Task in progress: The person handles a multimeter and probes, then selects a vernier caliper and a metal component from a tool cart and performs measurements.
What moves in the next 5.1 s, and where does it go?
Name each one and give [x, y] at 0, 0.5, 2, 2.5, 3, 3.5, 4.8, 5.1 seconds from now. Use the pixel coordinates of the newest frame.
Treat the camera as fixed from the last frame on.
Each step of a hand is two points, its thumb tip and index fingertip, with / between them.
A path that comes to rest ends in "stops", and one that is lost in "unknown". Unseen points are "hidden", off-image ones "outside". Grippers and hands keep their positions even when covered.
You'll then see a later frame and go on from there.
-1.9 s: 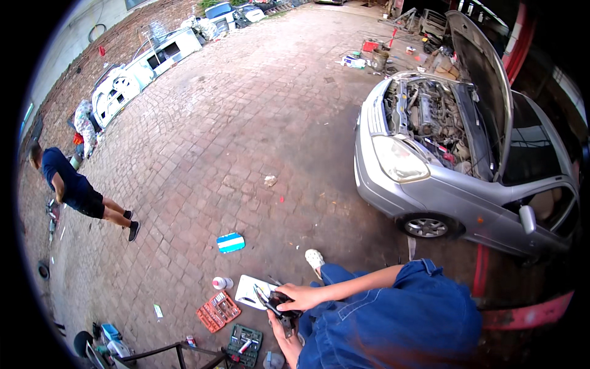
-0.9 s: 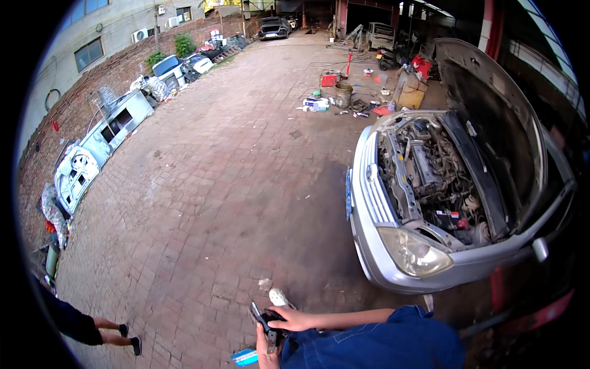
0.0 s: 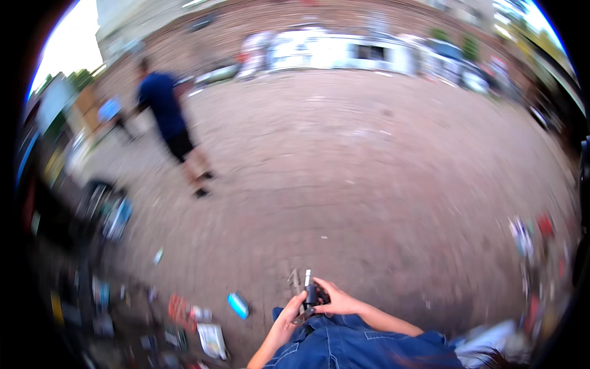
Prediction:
steel vernier caliper: [298, 293] [304, 347] outside hidden hidden hidden hidden hidden
black metal pipe housing: [322, 295] [311, 326] outside hidden hidden hidden hidden hidden
black-handled screwdriver: [309, 288] [303, 334] outside hidden hidden hidden hidden hidden
left hand: [302, 292]/[314, 292] [298, 339]/[310, 328] outside unknown
right hand: [314, 309]/[315, 278] [323, 337]/[298, 325] outside unknown

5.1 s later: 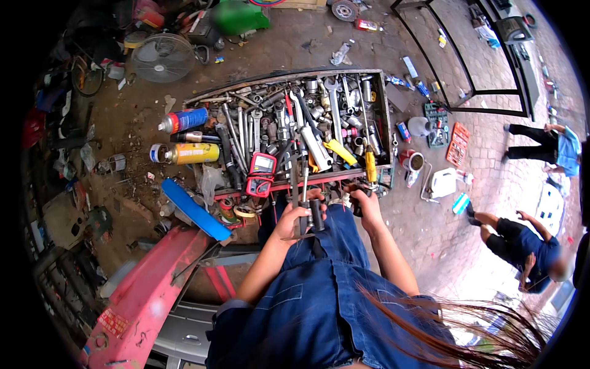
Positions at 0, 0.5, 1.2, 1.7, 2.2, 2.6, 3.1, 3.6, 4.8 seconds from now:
steel vernier caliper: [295, 194] [278, 193] [276, 198] [273, 207] [274, 225] [287, 206] [308, 223] [317, 215] [273, 204]
black metal pipe housing: [359, 196] [346, 153] [311, 124] [337, 112] [353, 227] [343, 228] [339, 205] [355, 224] [320, 161]
black-handled screwdriver: [304, 203] [288, 203] [286, 207] [283, 216] [281, 232] [295, 214] [317, 226] [329, 223] [290, 209]
dark metal cylindrical sleeves: [317, 215] [300, 213] [299, 216] [296, 227] [296, 241] [308, 222] [326, 240] hidden hidden
left hand: [309, 212]/[319, 192] [293, 212]/[302, 190] [291, 214]/[299, 195] [288, 225]/[298, 206] [286, 241]/[293, 219] [301, 224]/[309, 203] [321, 242]/[328, 224] [328, 237]/[336, 228] [293, 226]/[290, 223]
right hand: [354, 193]/[352, 187] [338, 158]/[352, 148] [305, 135]/[311, 118] [328, 120]/[333, 107] [347, 232]/[351, 215] [337, 234]/[343, 221] [333, 212]/[340, 198] [350, 231]/[349, 221] [320, 154]/[309, 144]

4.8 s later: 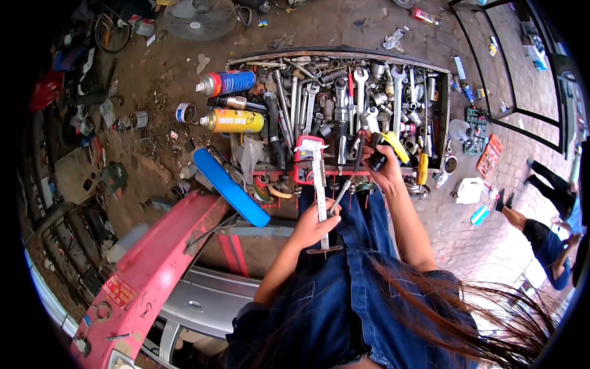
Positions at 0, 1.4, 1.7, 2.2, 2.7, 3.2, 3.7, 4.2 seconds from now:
steel vernier caliper: [320, 192] [387, 198] [423, 202] [427, 213] [425, 224] [432, 248] [464, 262] [489, 265]
black metal pipe housing: [377, 154] [405, 213] [439, 211] [437, 227] [434, 240] [437, 261] [463, 272] [488, 274]
black-handled screwdriver: [337, 201] [371, 218] [350, 198] [347, 204] [348, 206] [358, 207] [392, 226] [435, 237]
dark metal cylindrical sleeves: hidden hidden [350, 217] [363, 207] [356, 214] [361, 219] [395, 239] [435, 247]
left hand: [338, 220]/[335, 215] [379, 234]/[371, 216] [359, 203]/[365, 185] [353, 200]/[377, 180] [361, 200]/[362, 200] [373, 205]/[370, 205] [403, 218]/[401, 216] [444, 231]/[443, 228]
right hand: [379, 147]/[367, 134] [405, 221]/[390, 191] [444, 215]/[431, 181] [443, 230]/[430, 201] [440, 242]/[429, 216] [445, 262]/[437, 239] [469, 272]/[465, 256] [493, 275]/[493, 260]

